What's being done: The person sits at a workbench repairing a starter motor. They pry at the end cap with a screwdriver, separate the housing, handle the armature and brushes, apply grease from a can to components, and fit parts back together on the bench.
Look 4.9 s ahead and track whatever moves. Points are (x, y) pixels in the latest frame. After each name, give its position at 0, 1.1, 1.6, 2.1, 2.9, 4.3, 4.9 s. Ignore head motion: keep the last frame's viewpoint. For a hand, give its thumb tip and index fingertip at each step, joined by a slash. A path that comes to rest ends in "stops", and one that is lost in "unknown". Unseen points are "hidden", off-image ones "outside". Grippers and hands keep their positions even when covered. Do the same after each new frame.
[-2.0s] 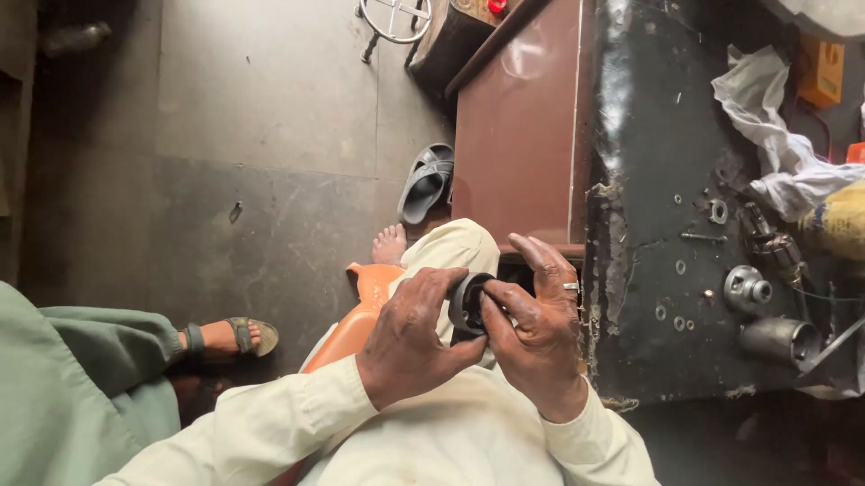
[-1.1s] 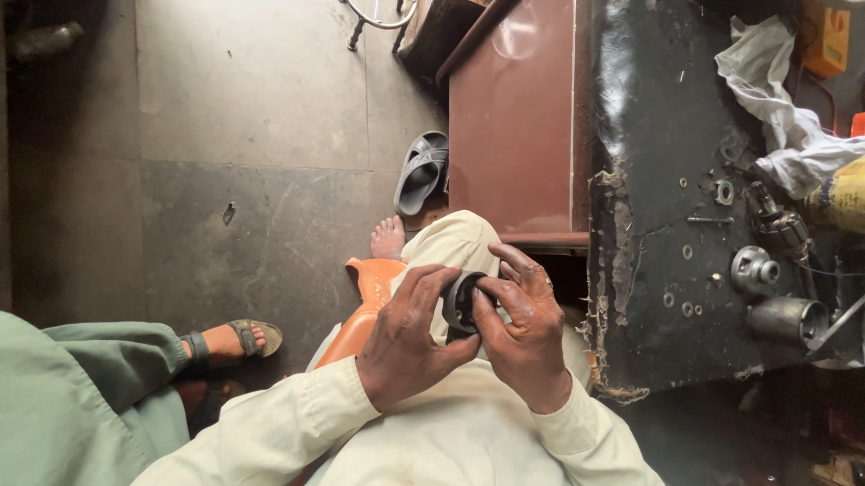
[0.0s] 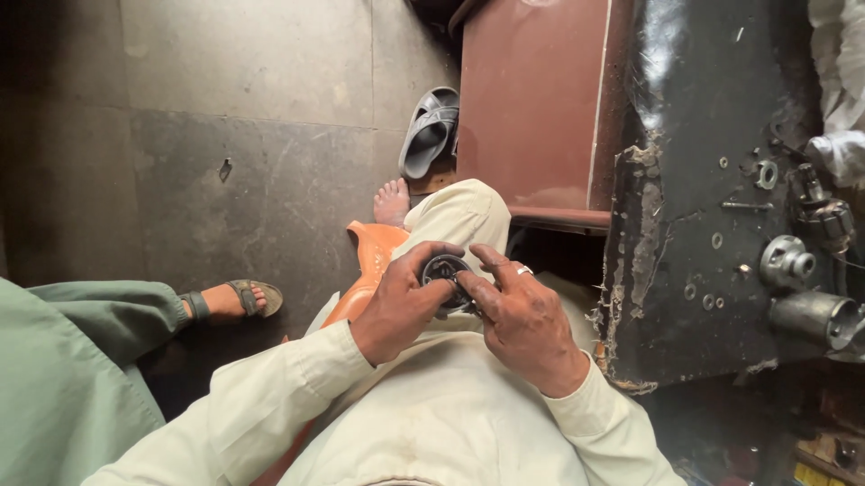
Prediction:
round starter motor end cap: (446, 278) (424, 276) (481, 293) (489, 293) (490, 293) (484, 291) (483, 291)
long orange-handled screwdriver: outside outside (804, 347) (726, 390) (711, 357) (708, 377) (706, 374)
left hand: (453, 283)/(462, 258) (434, 278)/(437, 252) (494, 294)/(502, 272) (499, 293)/(508, 271) (493, 291)/(504, 269) (481, 286)/(493, 261) (479, 284)/(491, 263)
right hand: (484, 301)/(462, 269) (683, 376)/(687, 353) unknown

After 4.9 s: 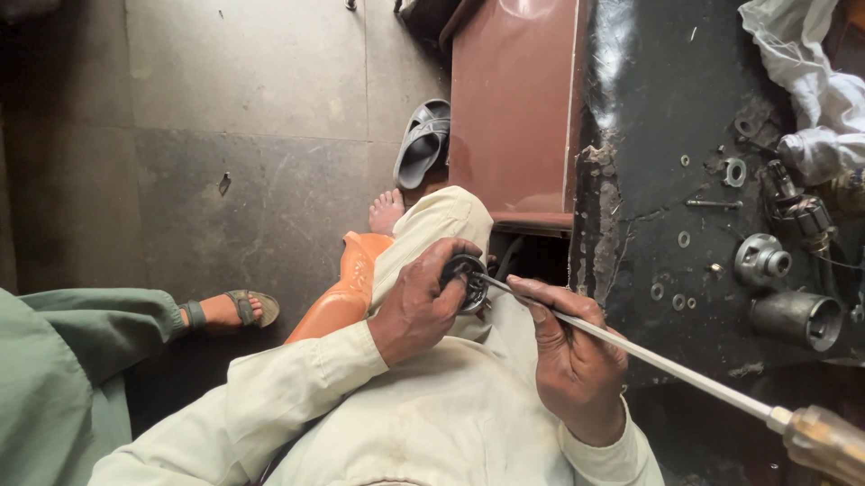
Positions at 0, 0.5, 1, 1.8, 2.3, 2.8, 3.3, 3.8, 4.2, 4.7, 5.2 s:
long orange-handled screwdriver: (703, 382) (699, 384) (695, 373) (695, 373) (697, 354) (692, 357) (688, 360) (673, 353) (670, 350) (669, 379) (647, 396)
left hand: (460, 276)/(473, 255) (463, 276)/(474, 260) (461, 277)/(472, 259) (459, 279)/(471, 260) (458, 271)/(475, 260) (445, 247)/(472, 259) (443, 247)/(472, 261) (445, 250)/(471, 263) (447, 249)/(469, 265) (458, 259)/(472, 264) (475, 301)/(472, 272)
right hand: (532, 305)/(533, 287) (530, 305)/(529, 289) (521, 305)/(523, 287) (539, 316)/(545, 287) (552, 308)/(562, 290) (563, 315)/(563, 288) (565, 313)/(572, 292) (560, 318)/(568, 301) (571, 320)/(584, 309) (564, 337)/(600, 316) outside/(858, 379)

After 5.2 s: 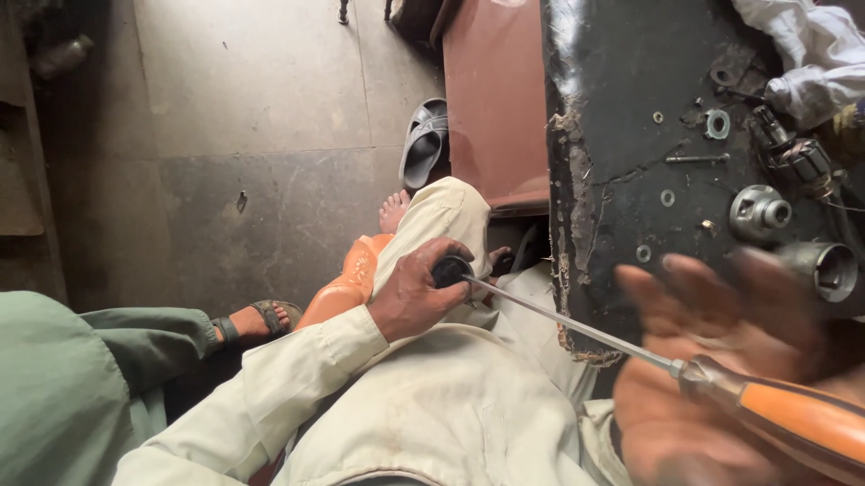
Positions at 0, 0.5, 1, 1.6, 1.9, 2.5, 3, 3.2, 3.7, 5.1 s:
round starter motor end cap: (451, 273) (445, 269) (440, 266) (429, 258) (435, 253) (408, 236) (401, 240) (386, 238) (511, 237) (657, 243)
long orange-handled screwdriver: (669, 364) (644, 362) (633, 374) (626, 365) (731, 384) outside outside outside stops
cylindrical metal motor housing: (815, 271) (815, 271) (815, 271) (815, 271) (815, 271) (815, 271) (815, 271) (815, 271) outside outside
left hand: (471, 288)/(467, 260) (461, 285)/(458, 259) (462, 284)/(453, 260) (448, 269)/(445, 247) (454, 266)/(449, 243) (433, 246)/(421, 221) (426, 246)/(413, 223) (416, 242)/(399, 218) (543, 245)/(524, 210) (624, 249)/(656, 202)
right hand: (733, 446)/(830, 300) (740, 424)/(772, 357) (689, 458)/(733, 403) (692, 444)/outside outside outside outside outside outside (693, 258)/(701, 237)

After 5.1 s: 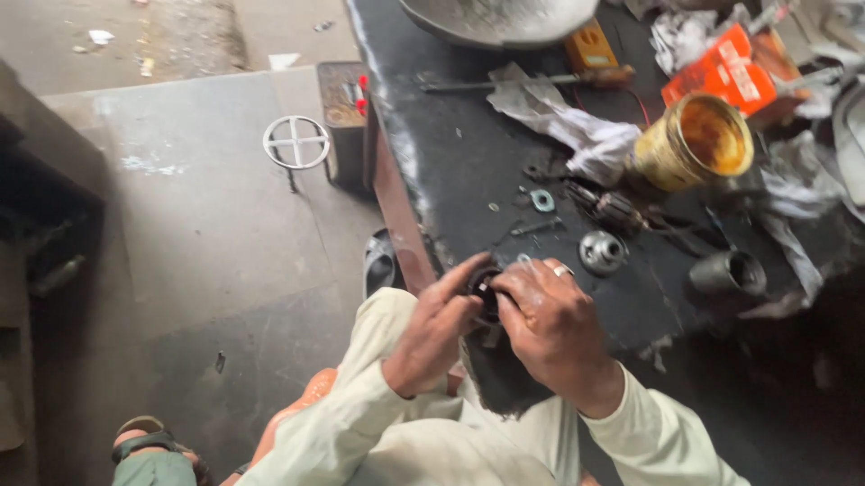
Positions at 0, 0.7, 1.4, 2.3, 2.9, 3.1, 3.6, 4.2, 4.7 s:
round starter motor end cap: (487, 293) (489, 289) (439, 308) (395, 356) (394, 350) stops
left hand: (473, 304)/(490, 264) (488, 286)/(492, 262) (426, 298)/(429, 270) (378, 353)/(383, 340) (375, 351)/(379, 336) (376, 350)/(378, 336) (364, 347)/(371, 335) (363, 349)/(367, 335) (370, 349)/(375, 340)
right hand: (504, 297)/(497, 280) (532, 295)/(533, 281) (490, 314)/(493, 296) (404, 365)/(401, 336) (394, 357)/(396, 334) (392, 364)/(391, 336) (387, 376)/(381, 332) (398, 380)/(387, 330) (376, 371)/(383, 353)

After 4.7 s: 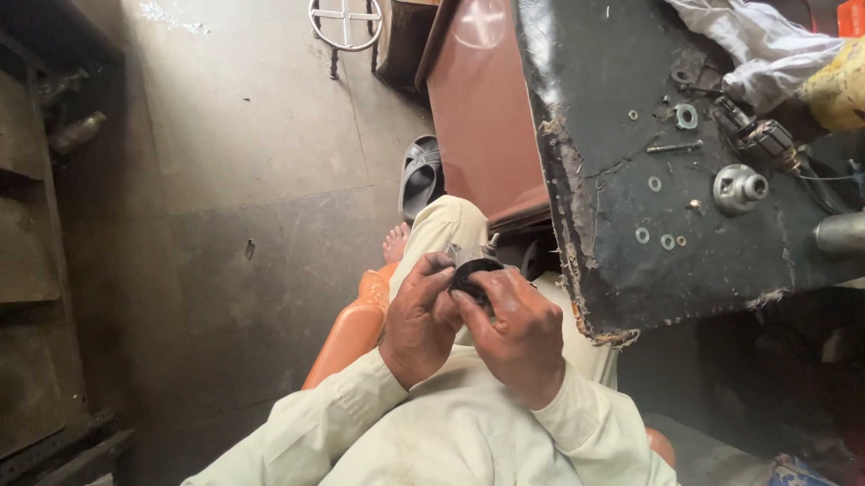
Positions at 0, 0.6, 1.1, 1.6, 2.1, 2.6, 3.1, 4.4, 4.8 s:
left hand: (445, 271)/(450, 263) (444, 269)/(450, 259) (446, 268)/(452, 258) (446, 268)/(453, 258) (449, 273)/(454, 264) (447, 271)/(451, 261) (452, 270)/(456, 245) stops
right hand: (461, 296)/(473, 279) (476, 293)/(480, 276) (480, 287)/(478, 273) (476, 294)/(483, 264) (483, 286)/(483, 277) (479, 281)/(477, 272) (476, 280)/(474, 267) (479, 271)/(479, 266) (479, 272)/(475, 272)

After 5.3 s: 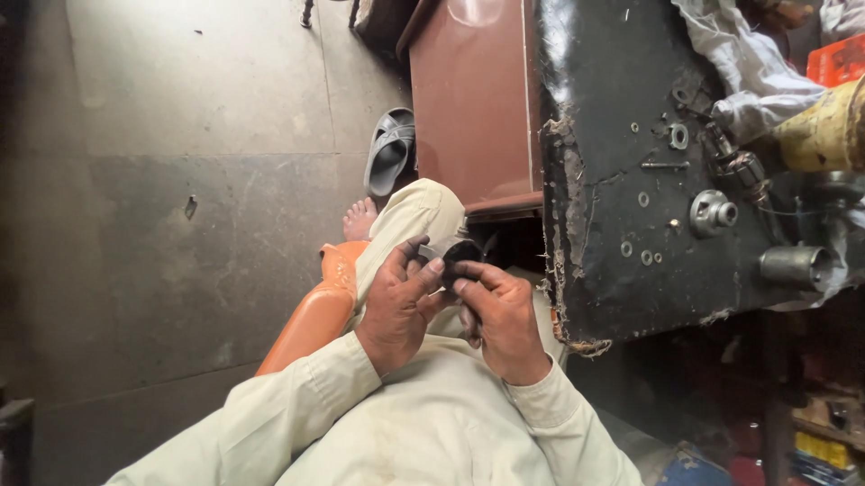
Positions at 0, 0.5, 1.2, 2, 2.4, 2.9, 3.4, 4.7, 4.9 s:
round starter motor end cap: (457, 263) (440, 271) (431, 269) (395, 257) hidden hidden hidden (465, 158) (466, 165)
metal alligator clip with wire: hidden hidden hidden outside outside outside hidden (544, 226) (500, 208)
left hand: (435, 262)/(430, 235) (430, 261)/(440, 260) (418, 272)/(428, 255) (378, 259)/(384, 244) unknown
right hand: (457, 285)/(447, 272) (428, 299)/(432, 268) (427, 300)/(435, 271) (424, 299)/(427, 269) unknown

